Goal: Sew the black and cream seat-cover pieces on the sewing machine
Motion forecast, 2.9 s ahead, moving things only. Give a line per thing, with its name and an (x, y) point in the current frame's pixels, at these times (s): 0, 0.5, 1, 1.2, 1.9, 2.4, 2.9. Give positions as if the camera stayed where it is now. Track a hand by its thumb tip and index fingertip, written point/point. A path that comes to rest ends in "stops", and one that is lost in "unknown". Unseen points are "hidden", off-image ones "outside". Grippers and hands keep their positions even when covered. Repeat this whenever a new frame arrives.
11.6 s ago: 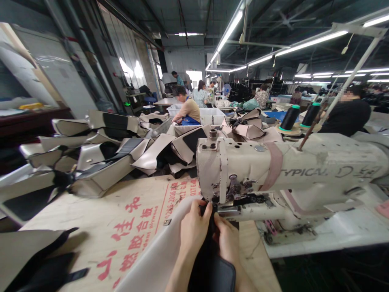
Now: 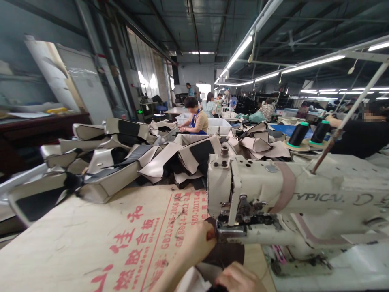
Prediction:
left hand: (210, 239)/(214, 240) (203, 260)/(206, 264) outside outside (213, 283)/outside outside/(204, 279) outside/(214, 286)

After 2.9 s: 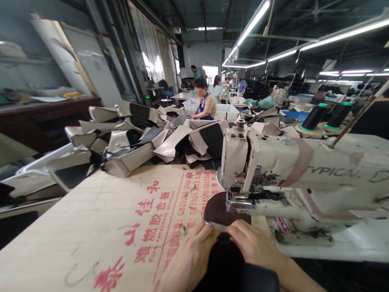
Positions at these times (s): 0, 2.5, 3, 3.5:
black and cream seat-cover piece: (226, 264) (190, 236) (189, 216) (193, 209)
left hand: (208, 244)/(223, 239) (233, 198)/(221, 196) (225, 194)/(220, 197) (224, 192)/(220, 193)

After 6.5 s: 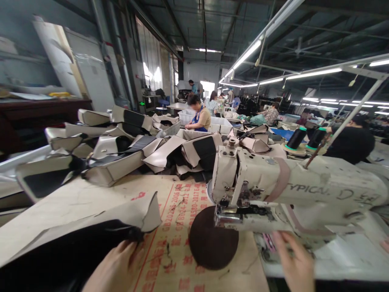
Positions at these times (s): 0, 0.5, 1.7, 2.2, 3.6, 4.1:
black and cream seat-cover piece: (85, 247) (101, 257) stops
left hand: (142, 250)/(145, 245) (192, 280)/(210, 255) (218, 216)/(219, 218) (217, 208)/(218, 207) (217, 211)/(220, 213) (218, 211)/(222, 219)
right hand: (277, 239)/(277, 236) (212, 268)/(216, 277) (228, 217)/(225, 222) (228, 218)/(226, 221) (227, 216)/(226, 219) (223, 210)/(226, 216)

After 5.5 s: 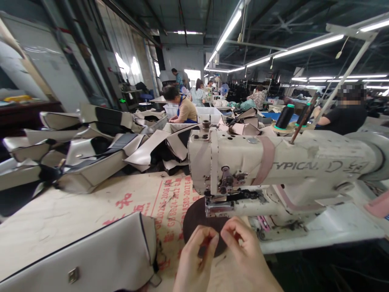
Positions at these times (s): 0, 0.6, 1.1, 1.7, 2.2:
left hand: (218, 238)/(218, 246) (201, 206)/(205, 205) stops
right hand: (224, 234)/(224, 240) (217, 203)/(217, 201) stops

